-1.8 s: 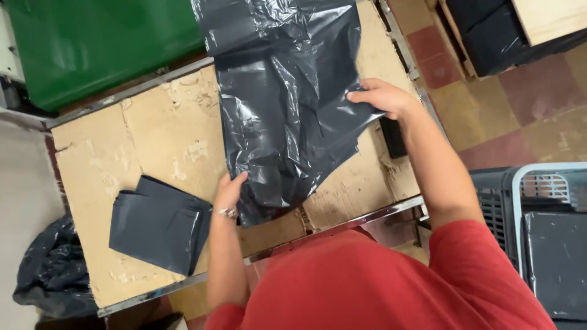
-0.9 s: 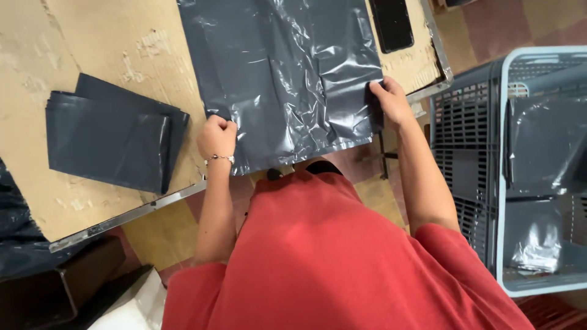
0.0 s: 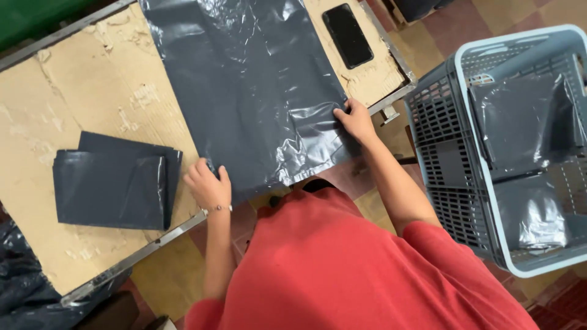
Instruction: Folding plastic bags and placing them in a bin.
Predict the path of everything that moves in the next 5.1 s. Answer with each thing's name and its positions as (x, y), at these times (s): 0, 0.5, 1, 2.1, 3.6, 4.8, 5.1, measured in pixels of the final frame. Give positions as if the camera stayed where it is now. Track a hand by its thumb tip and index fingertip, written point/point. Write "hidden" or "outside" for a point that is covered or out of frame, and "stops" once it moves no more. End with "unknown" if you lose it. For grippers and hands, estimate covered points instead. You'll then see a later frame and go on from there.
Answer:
dark gray plastic bag: (252, 82) (251, 86) (241, 49) (244, 45) (259, 74) (309, 77) (309, 69)
left hand: (222, 171)/(205, 162) (210, 175)/(199, 163) (229, 191)/(232, 176) (170, 49)/(158, 46) (249, 144)/(236, 127) (280, 57)/(270, 50) (257, 70)/(246, 63)
right hand: (334, 110)/(343, 110) (327, 116)/(327, 95) (364, 97)/(342, 71) outside (311, 105)/(298, 80) (346, 107)/(347, 108) (330, 76)/(327, 66)

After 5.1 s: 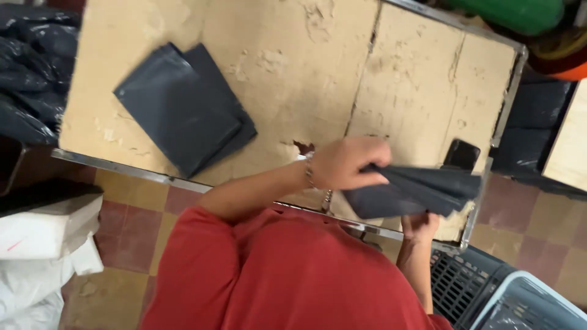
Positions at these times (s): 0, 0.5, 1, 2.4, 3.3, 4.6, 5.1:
dark gray plastic bag: (413, 191) (320, 165) (192, 152) (194, 138) outside outside outside
stack of folded dark gray bags: (183, 108) (201, 114) (210, 114) hidden hidden hidden hidden
folded dark gray plastic bag: (530, 316) (530, 316) (530, 316) (530, 316) (530, 316) (530, 316) outside
left hand: (388, 182)/(385, 166) (143, 77)/(131, 76) (178, 79)/(162, 57) (193, 91)/(193, 70) (391, 318)/(402, 314) outside (487, 289)/(481, 277)
right hand: (414, 192)/(418, 181) (363, 182)/(368, 183) (310, 167)/(315, 160) (212, 149)/(252, 115) outside outside outside

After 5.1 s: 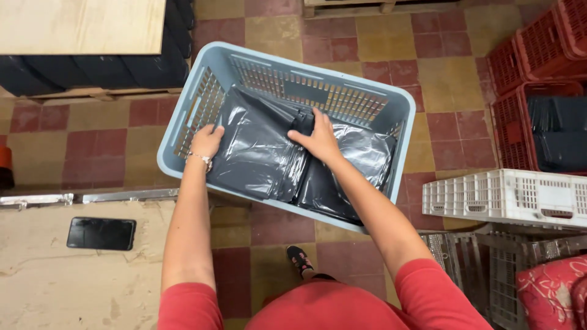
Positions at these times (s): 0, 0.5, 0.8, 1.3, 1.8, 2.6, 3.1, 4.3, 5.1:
folded dark gray plastic bag: (259, 147) (273, 138) (311, 137) (346, 167) (340, 175) (323, 207) hidden hidden hidden
left hand: (223, 127)/(221, 128) (245, 129)/(240, 122) (272, 143)/(263, 133) (324, 171)/(313, 139) (365, 254)/(355, 229) (210, 324)/(205, 315) outside outside outside
right hand: (287, 134)/(315, 108) (297, 133)/(315, 82) (351, 134)/(344, 110) (360, 140)/(366, 127) (334, 160)/(320, 133) (251, 217)/(249, 214) outside outside outside

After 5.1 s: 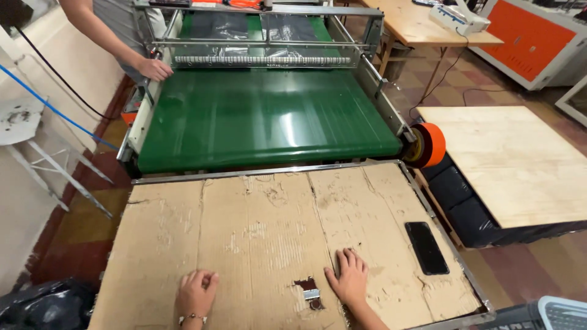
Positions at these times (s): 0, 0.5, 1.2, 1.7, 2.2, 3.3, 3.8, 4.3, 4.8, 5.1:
dark gray plastic bag: (216, 37) (216, 37) (216, 37) (183, 151) (154, 249) outside (111, 223) (184, 206) (150, 199) (151, 234)
left hand: (216, 276)/(213, 282) (224, 227)/(219, 225) (218, 171)/(219, 171) (197, 222)/(185, 219) outside outside (66, 316)/(83, 306) (119, 262)/(120, 268) (141, 310)/(136, 312) outside
right hand: (325, 268)/(338, 251) (320, 224)/(322, 218) (342, 159)/(338, 173) (327, 226)/(304, 230) (266, 289)/(271, 273) outside (280, 272)/(278, 267) (243, 188)/(253, 186) (266, 260)/(278, 247) (275, 297)/(281, 293)

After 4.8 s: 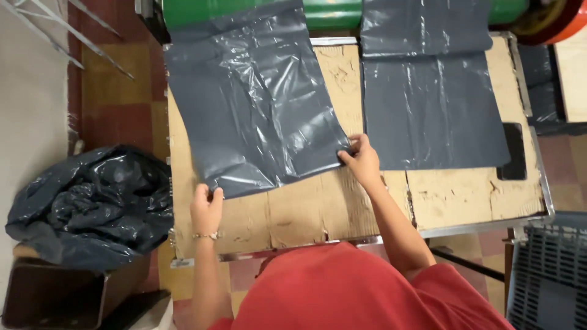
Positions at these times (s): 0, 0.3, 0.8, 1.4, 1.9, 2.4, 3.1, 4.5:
dark gray plastic bag: (257, 105) (260, 139) (260, 138) (264, 138) (269, 136) (273, 135) (278, 189) (295, 203)
left hand: (217, 192)/(213, 193) (224, 216)/(210, 215) (215, 199)/(209, 207) (218, 205)/(203, 211) (282, 151)/(269, 129) (253, 134)/(259, 137) (212, 159)/(190, 150) (245, 190)/(234, 194)
right hand: (340, 154)/(352, 140) (348, 189)/(352, 185) (343, 172)/(349, 174) (337, 167)/(351, 158) (301, 93)/(318, 82) (305, 86)/(309, 70) (355, 177)/(344, 185) (325, 214)/(318, 219)

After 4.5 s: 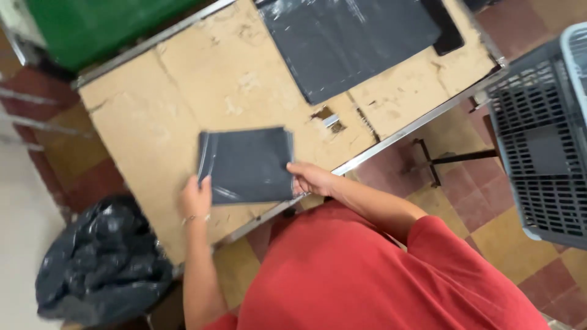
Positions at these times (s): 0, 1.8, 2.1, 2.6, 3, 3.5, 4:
dark gray plastic bag: (246, 165) (222, 169) stops
dark gray plastic bag: (353, 39) (408, 46) (332, 24) (325, 50) (328, 50) (333, 44) (332, 32)
left hand: (208, 178)/(201, 186) (267, 118)/(271, 110) outside (255, 30)/(239, 35) (256, 39)/(244, 37) (329, 42)/(320, 35) (282, 33)/(299, 38)
right hand: (284, 164)/(281, 171) (489, 33)/(482, 40) outside outside outside outside outside

